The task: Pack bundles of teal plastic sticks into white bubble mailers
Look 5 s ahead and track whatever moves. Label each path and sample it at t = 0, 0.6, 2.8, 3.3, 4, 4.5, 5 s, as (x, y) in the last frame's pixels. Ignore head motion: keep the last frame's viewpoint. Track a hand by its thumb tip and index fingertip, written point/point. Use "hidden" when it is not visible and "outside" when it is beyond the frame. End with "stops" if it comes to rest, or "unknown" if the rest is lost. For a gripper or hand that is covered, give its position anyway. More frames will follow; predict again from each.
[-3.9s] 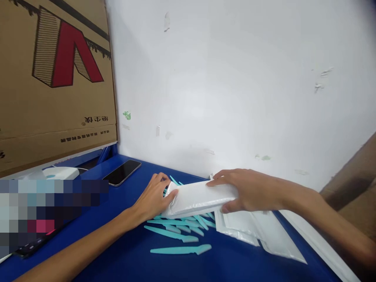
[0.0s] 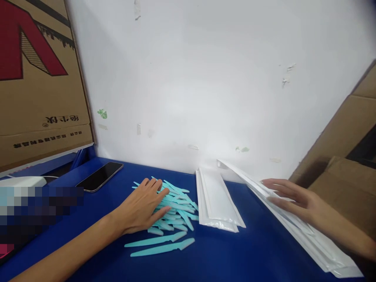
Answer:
white bubble mailer: (271, 201) (197, 202) hidden hidden (279, 220) stops
left hand: (170, 206)/(168, 196) (152, 175)/(163, 182) (163, 194)/(167, 187) stops
right hand: (269, 196)/(262, 185) (220, 214)/(209, 193) unknown

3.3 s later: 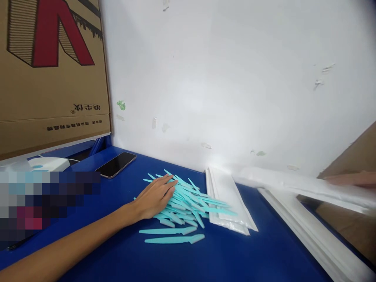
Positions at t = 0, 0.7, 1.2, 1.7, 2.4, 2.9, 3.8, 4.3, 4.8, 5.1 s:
left hand: (175, 188)/(178, 182) (176, 189)/(179, 182) (176, 189)/(179, 182) (176, 189)/(179, 182) (176, 190)/(179, 183) (176, 190)/(179, 181) (164, 176)/(162, 170) (167, 177)/(164, 172) (181, 197)/(179, 196) (182, 203)/(181, 196)

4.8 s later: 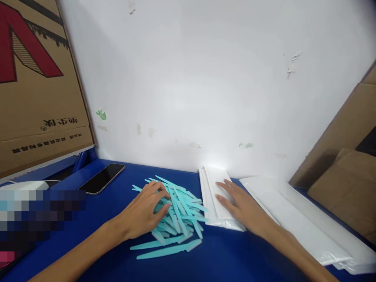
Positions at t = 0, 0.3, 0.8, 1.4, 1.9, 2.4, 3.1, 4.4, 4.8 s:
white bubble mailer: (222, 198) (223, 199) (226, 198) (233, 200) (233, 200) (233, 200) (233, 200) (236, 204) (236, 203)
left hand: (172, 204)/(171, 202) (174, 210)/(174, 203) (173, 210)/(179, 206) (171, 207)/(179, 208) (169, 203)/(171, 204) (177, 269)/(188, 201) (170, 249)/(180, 199) (175, 242)/(183, 198) (171, 241)/(183, 191)
right hand: (220, 197)/(218, 184) (225, 195)/(220, 185) (218, 200)/(215, 187) (197, 227)/(188, 210) (189, 217)/(182, 204) (187, 203)/(183, 204) (185, 196)/(188, 189) (216, 183)/(230, 177) (209, 193)/(224, 180)

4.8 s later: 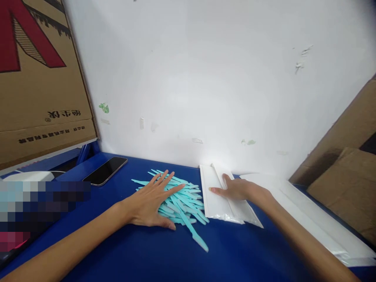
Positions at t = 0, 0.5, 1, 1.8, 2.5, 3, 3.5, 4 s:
white bubble mailer: (236, 197) (235, 197) (249, 182) (248, 182) (193, 177) (188, 182) (189, 180) (192, 180)
left hand: (172, 231)/(184, 185) (174, 221)/(181, 183) (176, 223)/(187, 188) (168, 193)/(179, 191) (168, 178)/(172, 171) (167, 175)/(168, 165) (168, 174)/(169, 170) (166, 197)/(173, 174)
right hand: (210, 187)/(224, 175) (212, 189)/(223, 176) (241, 177)/(230, 160) (240, 179)/(223, 166) (229, 201)/(192, 174) (211, 198)/(192, 170) (211, 194)/(203, 166) (219, 188)/(210, 171)

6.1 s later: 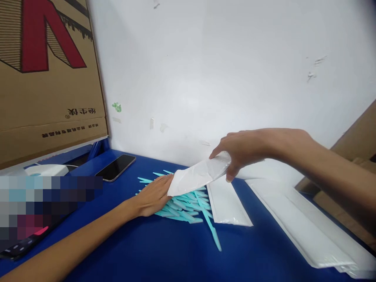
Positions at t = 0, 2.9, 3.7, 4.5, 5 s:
white bubble mailer: hidden (295, 216) (311, 217) stops
left hand: (176, 192)/(183, 175) (179, 193)/(184, 180) (178, 219)/(185, 213) (183, 198)/(190, 190) (182, 192)/(185, 194)

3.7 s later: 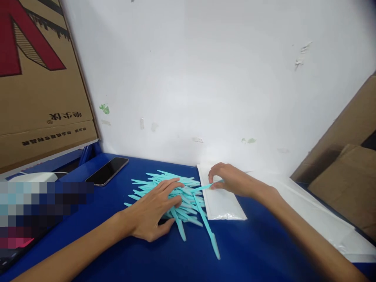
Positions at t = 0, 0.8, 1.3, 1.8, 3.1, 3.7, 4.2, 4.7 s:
white bubble mailer: (221, 197) (221, 197) (221, 197) (221, 197) (236, 197) (229, 178) (197, 194) (199, 186)
left hand: (170, 220)/(177, 213) (175, 198)/(182, 189) (174, 192)/(177, 193) (168, 195)/(176, 178) (167, 185)/(173, 170) (170, 205)/(187, 204) (154, 168)/(169, 164) (166, 178)/(169, 168)
right hand: (210, 187)/(211, 185) (195, 196)/(202, 202) (202, 202)/(204, 205) (183, 179)/(185, 177) (221, 194)/(230, 172) (226, 187)/(213, 158) (216, 209)/(196, 180) (211, 207)/(197, 175)

